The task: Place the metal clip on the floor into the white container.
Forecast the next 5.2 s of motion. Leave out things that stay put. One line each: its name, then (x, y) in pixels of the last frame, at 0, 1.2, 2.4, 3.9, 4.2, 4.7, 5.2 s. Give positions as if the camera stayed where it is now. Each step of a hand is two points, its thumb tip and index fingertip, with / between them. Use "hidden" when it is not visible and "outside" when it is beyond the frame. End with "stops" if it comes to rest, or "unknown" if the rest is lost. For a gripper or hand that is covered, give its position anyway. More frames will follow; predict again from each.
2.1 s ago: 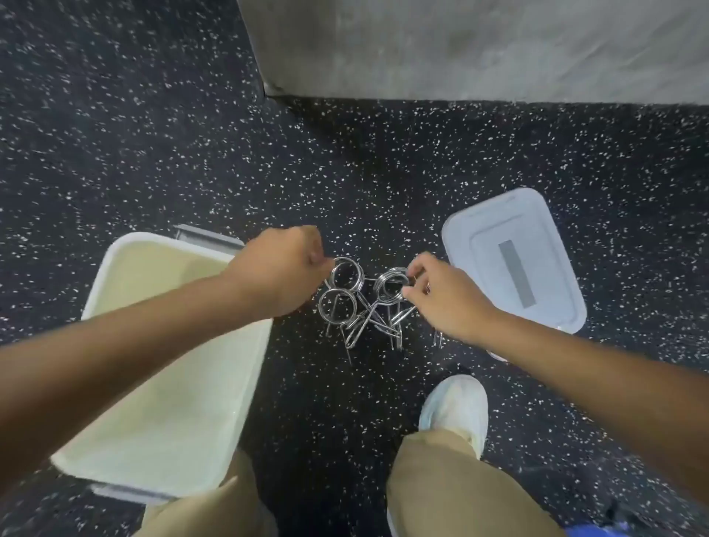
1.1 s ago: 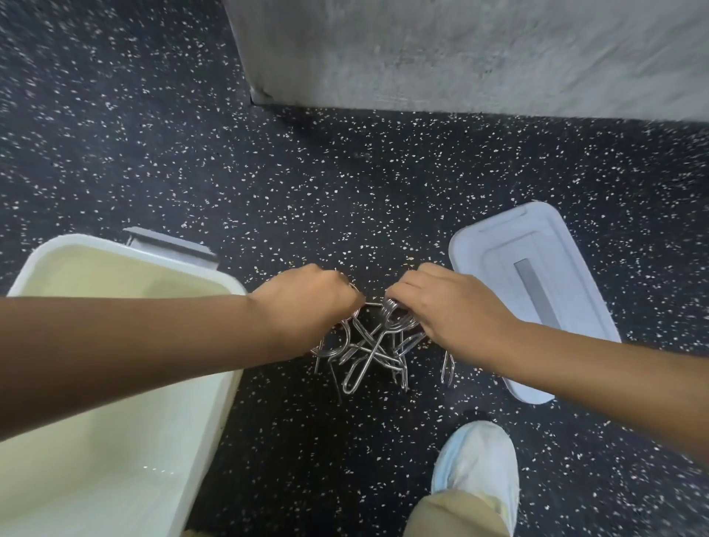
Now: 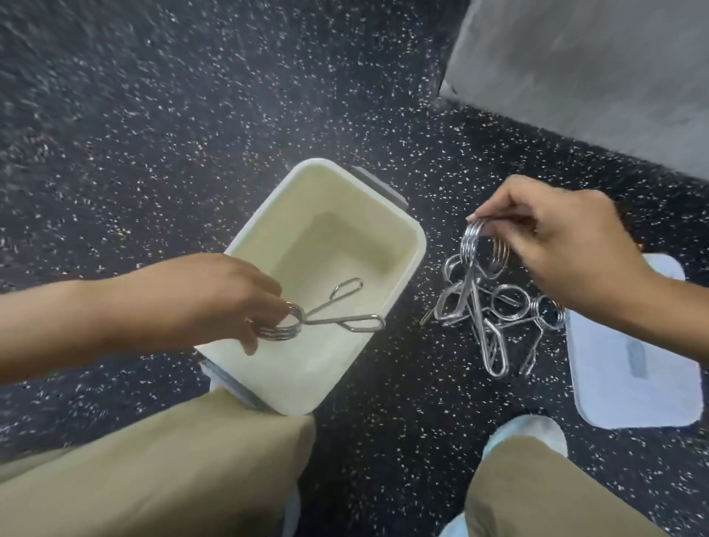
metal spring clip: (479, 277) (327, 268) hidden (352, 251) stops
metal spring clip: (454, 277) (454, 277) (454, 277) (487, 278) (458, 271) (368, 245) (333, 255)
metal spring clip: (502, 308) (502, 308) (502, 308) (525, 294) (542, 283) (518, 242) (519, 210)
metal spring clip: (541, 322) (541, 322) (541, 322) (541, 322) (564, 312) (482, 238) (445, 194)
left hand: (261, 348)/(250, 330) (266, 292)/(283, 299) (429, 258)/(408, 251) (482, 273)/(496, 242) (452, 269)/(436, 258) (382, 254)/(352, 257) (336, 267)/(315, 258)
right hand: (487, 227)/(477, 218) (343, 245)/(334, 255) (539, 250)/(526, 243) (550, 278)/(559, 287) (573, 271)/(574, 268) (545, 255)/(554, 244) (535, 229)/(549, 223)

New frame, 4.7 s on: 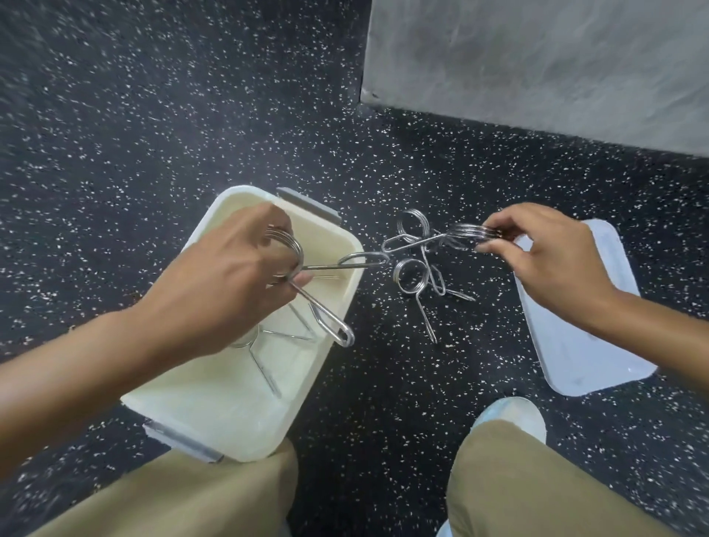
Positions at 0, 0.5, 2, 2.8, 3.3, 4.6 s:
metal spring clip: (297, 269) (264, 285) (254, 337) stops
metal spring clip: (454, 236) (446, 205) (263, 285) (273, 298) stops
metal spring clip: (419, 238) (380, 200) (414, 217) (414, 217) (414, 217) (417, 222)
metal spring clip: (418, 287) (418, 287) (418, 287) (418, 287) (418, 287) (442, 307)
left hand: (310, 277)/(284, 284) (268, 298)/(249, 291) (218, 361)/(236, 334) (265, 283)/(240, 296) (376, 232)/(355, 235) (407, 224)/(417, 216)
right hand: (480, 245)/(485, 233) (465, 222)/(476, 214) (266, 247)/(254, 254) (301, 238)/(277, 238) (459, 241)/(444, 243) (457, 300)/(449, 299)

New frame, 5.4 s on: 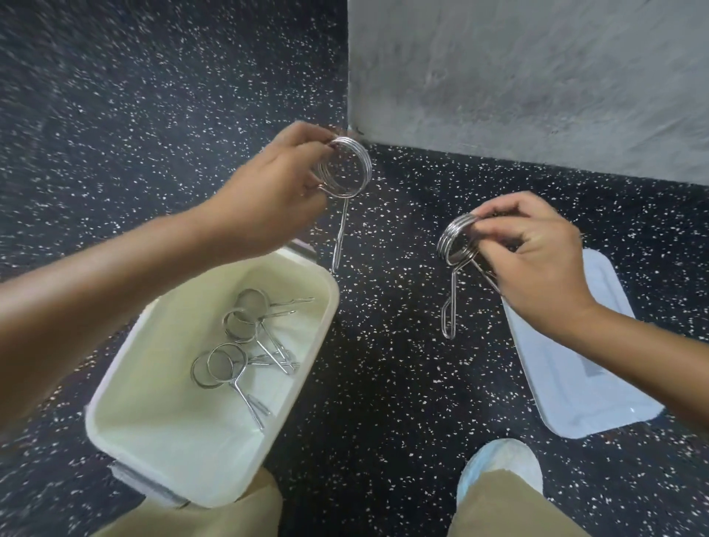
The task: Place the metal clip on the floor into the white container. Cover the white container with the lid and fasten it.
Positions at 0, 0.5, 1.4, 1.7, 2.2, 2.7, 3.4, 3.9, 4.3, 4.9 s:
white plastic container: (213, 371) (213, 371) (213, 371) (213, 371) (213, 371) (213, 357) (343, 324) stops
white lid with gray handle: (582, 345) (582, 345) (582, 345) (582, 345) (582, 345) (575, 339) (576, 338) (572, 306) (478, 280) (343, 320)
metal spring clip: (343, 186) (221, 289) (217, 368) (200, 371) (343, 349) (343, 349) (343, 349) (343, 349) (343, 349) hidden
metal spring clip: (460, 257) (318, 243) (249, 322) (249, 319) (355, 289) (355, 289) (355, 289) (355, 289) (355, 289) hidden
left hand: (322, 188)/(337, 156) (196, 300)/(217, 271) (212, 391)/(222, 377) (193, 357)/(210, 346) (302, 346)/(298, 316) (318, 353)/(326, 304) (436, 284)/(420, 277) (391, 266)/(385, 259) (304, 240)/(311, 244) (272, 319)/(280, 286)
right hand: (479, 236)/(463, 232) (336, 214)/(322, 206) (271, 304)/(258, 313) (266, 309)/(248, 318) (373, 262)/(355, 265) (570, 304)/(603, 306) (579, 321)/(603, 323) (564, 292)/(599, 297) (485, 259)/(522, 290) (351, 294)/(382, 312)

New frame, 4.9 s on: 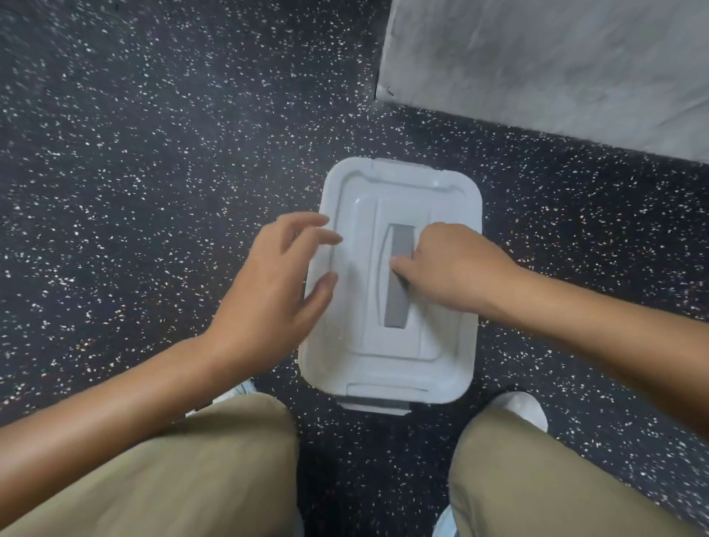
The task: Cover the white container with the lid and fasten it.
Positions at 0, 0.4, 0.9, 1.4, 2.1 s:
left hand: (329, 275)/(334, 244) (372, 424)/(406, 329) (343, 389)/(402, 346) (366, 400)/(403, 348) (386, 235)/(391, 236)
right hand: (398, 255)/(432, 272) (393, 179)/(410, 186) (389, 180)/(409, 166) (390, 181)/(412, 177) (408, 187)/(410, 170)

